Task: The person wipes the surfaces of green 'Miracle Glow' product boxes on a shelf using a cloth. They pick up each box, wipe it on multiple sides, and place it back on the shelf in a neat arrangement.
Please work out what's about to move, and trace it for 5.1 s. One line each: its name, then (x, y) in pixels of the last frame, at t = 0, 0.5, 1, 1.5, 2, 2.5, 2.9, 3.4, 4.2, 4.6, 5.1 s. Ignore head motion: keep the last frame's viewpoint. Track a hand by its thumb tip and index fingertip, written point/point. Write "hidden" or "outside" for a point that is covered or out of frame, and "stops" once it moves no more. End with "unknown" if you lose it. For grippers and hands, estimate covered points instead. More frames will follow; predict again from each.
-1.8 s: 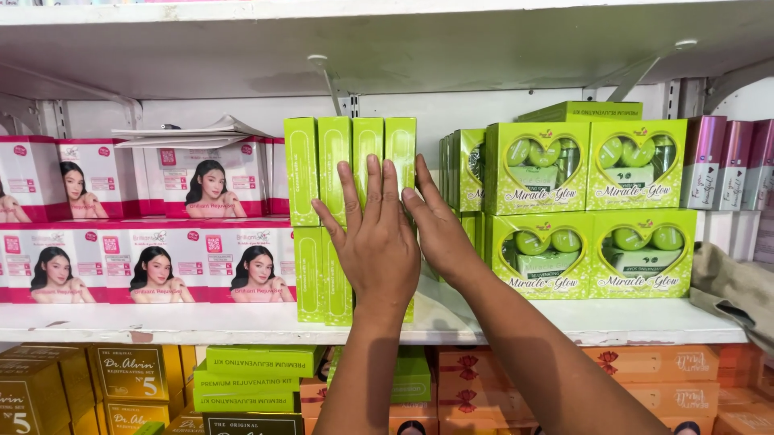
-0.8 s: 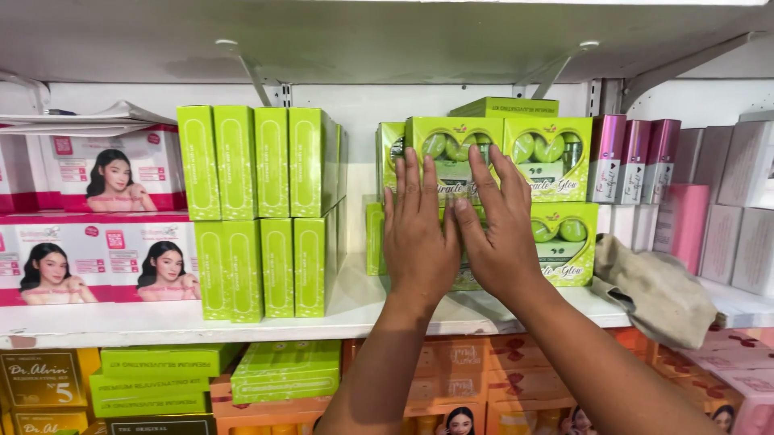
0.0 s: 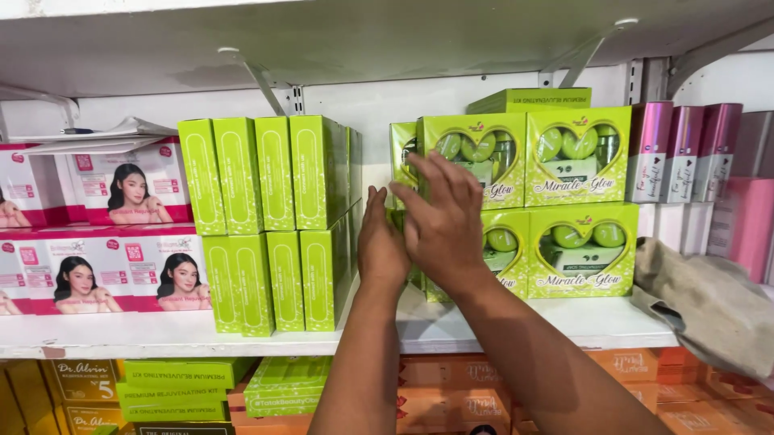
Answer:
green Miracle Glow box: (396, 236) (394, 232) (393, 230) (391, 233) (388, 237) (410, 234) (417, 229) (427, 218) (512, 230) (591, 241) (573, 241)
beige cloth: (708, 304) (708, 304) (708, 304) (708, 304) (708, 304) (708, 304) (708, 304) (708, 304) (708, 304) (708, 304) (685, 307)
left hand: (393, 226)/(381, 189) (403, 247)/(387, 200) (398, 241)/(387, 208) (400, 238)/(380, 214) (399, 223)/(368, 195) (422, 218)/(395, 188) (447, 214)/(410, 193) (418, 224)/(411, 181) (456, 209)/(464, 211) (535, 224)/(529, 236) (513, 235)/(505, 246)
right hand: (416, 206)/(395, 184) (408, 222)/(390, 207) (405, 228)/(386, 202) (403, 229)/(389, 202) (404, 225)/(398, 204) (410, 220)/(421, 178) (418, 218)/(425, 187) (471, 180)/(471, 157) (574, 188)/(575, 163) (668, 199)/(650, 187) (669, 299)/(670, 258)

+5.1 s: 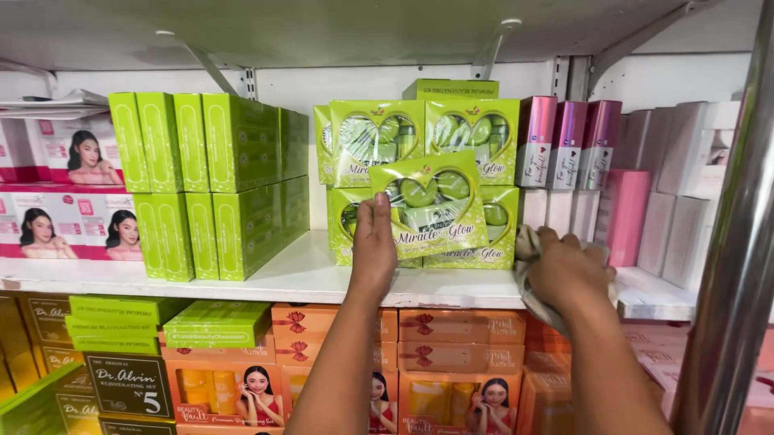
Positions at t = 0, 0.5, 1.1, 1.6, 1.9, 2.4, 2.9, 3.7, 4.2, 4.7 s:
green Miracle Glow box: (429, 204) (417, 210) (396, 212) (380, 215) (382, 212) (391, 213) (386, 203) (381, 192) (386, 187) (413, 191)
beige cloth: (559, 275) (517, 217) (425, 207) (403, 201) (446, 191) (444, 184) (446, 212) (449, 197) (413, 194) (495, 229)
left hand: (380, 197)/(390, 210) (361, 197)/(375, 204) (348, 198)/(370, 204) (333, 203)/(357, 204) (338, 197)/(356, 212) (343, 197)/(361, 211) (320, 199)/(345, 194) (327, 197)/(350, 190) (329, 199)/(374, 192) (318, 193)/(359, 177)
right hand: (528, 263)/(541, 229) (530, 229)/(560, 182) (383, 236)/(369, 191) (358, 235)/(342, 189) (395, 206)/(384, 164) (418, 189)/(416, 153) (439, 183)/(445, 146) (394, 218)/(378, 180) (342, 245)/(359, 181) (443, 221)/(496, 178)

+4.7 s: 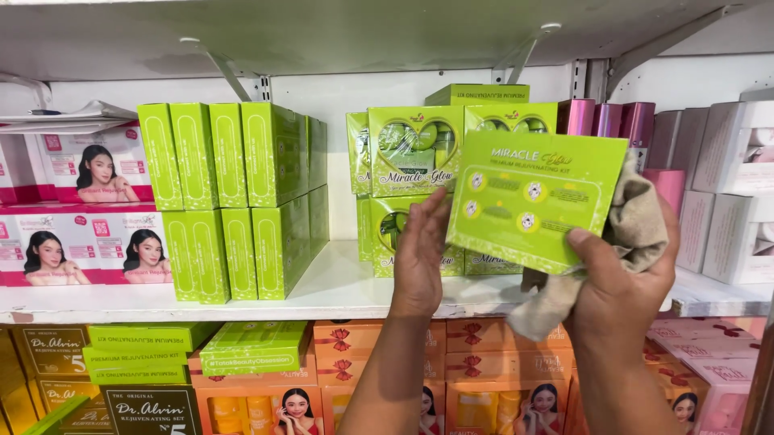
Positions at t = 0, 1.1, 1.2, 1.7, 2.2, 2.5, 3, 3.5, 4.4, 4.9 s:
green Miracle Glow box: (535, 201) (478, 218) (475, 213) (475, 212) (476, 218) (480, 224) (367, 214) (328, 245) (322, 237) (312, 230)
beige cloth: (623, 236) (475, 217) (446, 224) (448, 240) (578, 250) (566, 260) (572, 275) stops
left hand: (412, 205)/(442, 187) (414, 212)/(438, 202) (408, 212)/(444, 207) (408, 211)/(443, 211) (420, 212)/(443, 208) (428, 213)/(450, 227) (358, 255)/(341, 232) (345, 251)/(309, 231) (344, 243)/(331, 236) (346, 256)/(332, 238)
right hand: (577, 231)/(636, 186) (461, 247)/(461, 210) (446, 269)/(429, 238) (450, 280)/(429, 255) (556, 239)/(580, 209) (555, 238)/(594, 211) (406, 277)/(400, 230) (355, 238)/(343, 234) (351, 235)/(334, 233) (331, 232)/(320, 236)

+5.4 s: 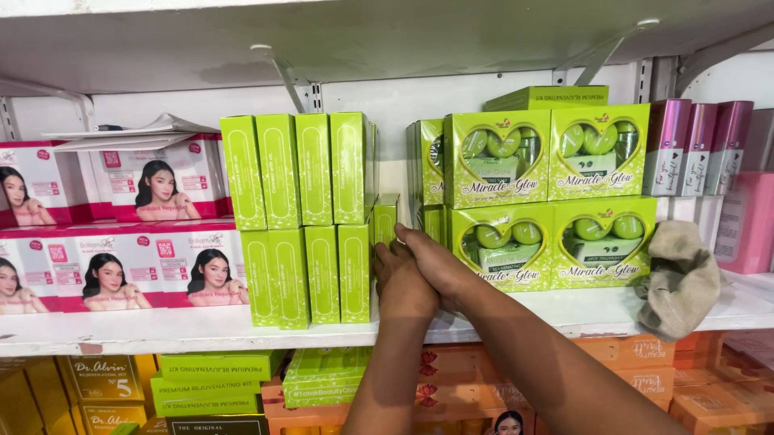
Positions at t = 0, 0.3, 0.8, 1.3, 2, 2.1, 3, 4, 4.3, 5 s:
green Miracle Glow box: (498, 158) (498, 158) (498, 158) (498, 158) (498, 158) (498, 158) (497, 148) (594, 207) (588, 212) (575, 215)
beige cloth: (681, 278) (681, 278) (681, 278) (681, 278) (681, 278) (681, 278) (681, 278) (677, 293) (679, 286) (584, 252)
left hand: (428, 272)/(396, 241) (421, 271)/(399, 239) (422, 274)/(400, 240) (425, 243)/(403, 202) (427, 209)/(404, 201) (427, 196)/(404, 192) (466, 190)/(441, 162) (551, 224)/(548, 226) (548, 226)/(547, 231) (522, 240)/(517, 217)
right hand: (400, 225)/(397, 232) (389, 216)/(389, 232) (393, 221)/(391, 235) (418, 232)/(405, 222) (450, 231)/(434, 194) (452, 227)/(442, 186) (491, 210)/(534, 166) (642, 244)/(669, 215) (662, 268)/(679, 219) (574, 263)/(549, 213)

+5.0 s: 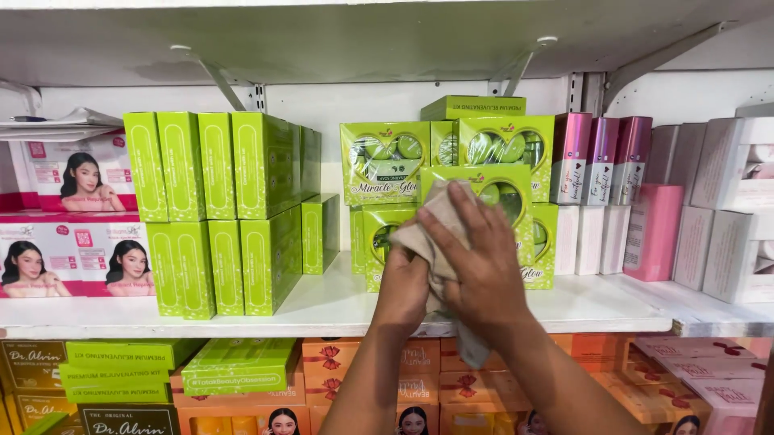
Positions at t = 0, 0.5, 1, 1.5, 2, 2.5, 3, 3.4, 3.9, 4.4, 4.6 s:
green Miracle Glow box: (476, 217) (460, 219) (457, 220) (433, 202) (448, 203) (463, 190) (502, 223) (464, 226) (467, 234) (468, 241) (465, 232)
beige cloth: (445, 248) (440, 205) (436, 200) (505, 236) (430, 238) (506, 203) (552, 287) (547, 243) (436, 254) (538, 194) (607, 202)
left hand: (426, 239)/(428, 218) (426, 235)/(420, 216) (425, 240)/(426, 221) (403, 225)/(409, 216) (401, 227)/(413, 225) (448, 268)/(429, 209) (397, 224)/(410, 202) (394, 226)/(418, 218) (427, 248)/(418, 213) (416, 231)/(431, 231) (414, 229)/(429, 233)
right hand: (454, 259)/(423, 213) (424, 232)/(424, 187) (429, 216)/(418, 175) (518, 209)/(529, 180) (425, 274)/(399, 251) (414, 253)/(501, 170) (546, 233)/(567, 185) (533, 224)/(552, 194) (377, 278)/(369, 227) (518, 206)/(534, 171) (560, 214)/(596, 181)

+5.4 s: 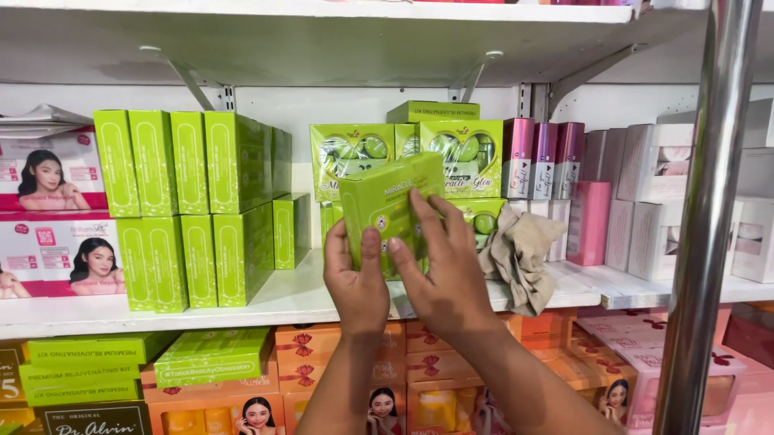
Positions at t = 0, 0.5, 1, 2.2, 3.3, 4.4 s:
green Miracle Glow box: (394, 214) (319, 201) (305, 176) (300, 157) (308, 161) (309, 157)
left hand: (371, 231)/(364, 216) (336, 227)/(296, 211) (324, 207)/(282, 177) (311, 203)/(300, 160) (344, 213)/(318, 170) (338, 218)/(309, 184)
right hand: (398, 246)/(417, 193) (349, 235)/(347, 192) (300, 207)/(314, 172) (312, 168)/(320, 149) (321, 184)/(317, 174) (306, 179)/(320, 172)

